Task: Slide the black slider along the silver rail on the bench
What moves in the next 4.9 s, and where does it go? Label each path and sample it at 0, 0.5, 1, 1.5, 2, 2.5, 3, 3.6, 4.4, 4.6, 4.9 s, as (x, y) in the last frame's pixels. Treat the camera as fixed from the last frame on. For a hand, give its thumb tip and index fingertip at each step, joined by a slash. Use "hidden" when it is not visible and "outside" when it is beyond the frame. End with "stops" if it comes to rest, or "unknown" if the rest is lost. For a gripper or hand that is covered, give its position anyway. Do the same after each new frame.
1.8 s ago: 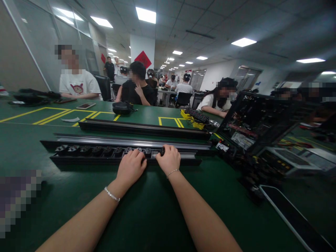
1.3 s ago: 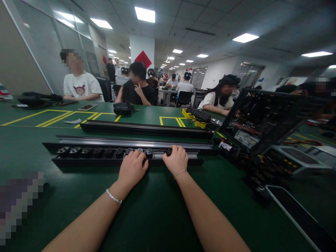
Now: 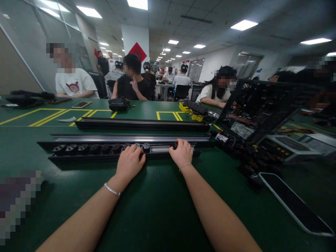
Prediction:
black slider: (175, 146) (178, 145) (182, 145) (185, 145) (188, 144) (192, 144) (195, 144) (206, 145) hidden hidden hidden
right hand: (173, 147)/(176, 142) (176, 147)/(178, 143) (178, 147)/(182, 142) (182, 147)/(187, 140) (186, 147)/(189, 139) (189, 147)/(193, 139) (192, 146)/(196, 139) (203, 147)/(206, 141) (204, 145)/(204, 137) (162, 147)/(162, 139) (144, 149)/(147, 144)

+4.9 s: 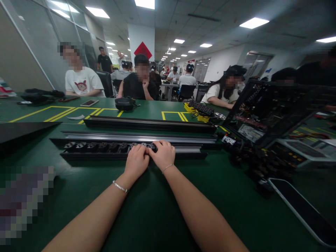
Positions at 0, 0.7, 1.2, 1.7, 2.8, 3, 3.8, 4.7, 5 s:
black slider: (153, 147) (154, 147) (155, 147) (156, 147) (164, 146) (165, 146) (171, 145) (177, 146) (179, 146)
right hand: (150, 149)/(153, 144) (151, 149)/(153, 144) (153, 148)/(155, 145) (155, 149)/(157, 146) (162, 147)/(165, 143) (163, 147)/(167, 143) (169, 147)/(172, 143) (176, 147)/(178, 141) (177, 148)/(181, 143)

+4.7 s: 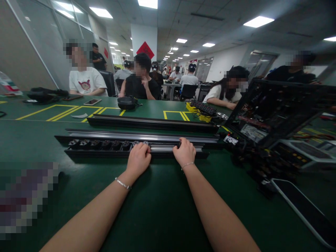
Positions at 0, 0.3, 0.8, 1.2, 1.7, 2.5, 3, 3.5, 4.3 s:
black slider: (178, 145) (181, 145) (185, 145) (188, 145) (192, 145) (196, 145) (199, 145) (202, 145) (207, 145)
right hand: (177, 146)/(180, 140) (178, 147)/(182, 142) (182, 147)/(186, 141) (185, 147)/(190, 141) (189, 147)/(194, 141) (193, 147)/(197, 140) (197, 147)/(200, 140) (200, 147)/(202, 140) (203, 147)/(206, 142)

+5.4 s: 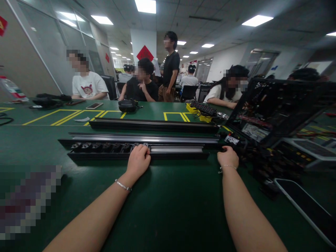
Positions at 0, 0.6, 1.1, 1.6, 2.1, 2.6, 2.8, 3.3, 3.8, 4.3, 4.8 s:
black slider: (146, 145) (146, 145) (146, 147) (146, 146) (147, 146) (148, 147) (148, 147) (149, 147) (152, 146) (155, 146) (159, 146)
left hand: (146, 155)/(148, 156) (144, 155)/(147, 156) (141, 152)/(143, 153) (140, 152)/(143, 153) (140, 151)/(142, 153) (141, 151)/(143, 154) (141, 151)/(143, 154) (141, 152)/(143, 154) stops
right hand: (220, 153)/(222, 148) (210, 145)/(208, 138) (145, 149)/(146, 142) (144, 147)/(145, 144) (144, 147)/(147, 145) (145, 147)/(148, 145) (145, 148)/(149, 145) (146, 148)/(150, 145) (150, 147)/(153, 145) (154, 148)/(157, 144) (157, 148)/(161, 144)

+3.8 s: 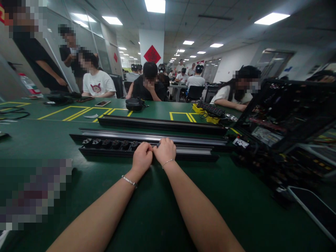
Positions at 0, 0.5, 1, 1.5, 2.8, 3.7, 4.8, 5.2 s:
black slider: (158, 145) (161, 145) (165, 146) (170, 145) (178, 146) (182, 146) (191, 146) (194, 147)
left hand: (148, 151)/(150, 153) (149, 151)/(151, 153) (149, 151)/(152, 153) (156, 156)/(159, 153) stops
right hand: (157, 146)/(159, 144) (160, 147)/(163, 143) (163, 147)/(167, 144) (168, 147)/(171, 144) (176, 147)/(182, 145) (180, 148)/(185, 144) (189, 148)/(191, 145) (190, 148)/(194, 146)

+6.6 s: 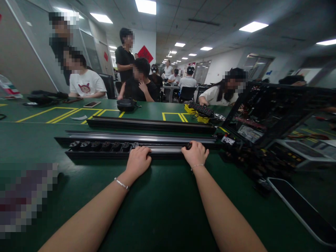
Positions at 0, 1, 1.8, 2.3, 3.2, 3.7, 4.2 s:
black slider: (188, 146) (193, 145) (197, 146) (201, 146) (204, 147) (207, 147) (210, 147)
right hand: (186, 148)/(191, 144) (189, 147)/(196, 143) (194, 148)/(198, 144) (197, 148)/(201, 143) (200, 148)/(203, 144) (203, 148)/(207, 144) (206, 148)/(209, 145)

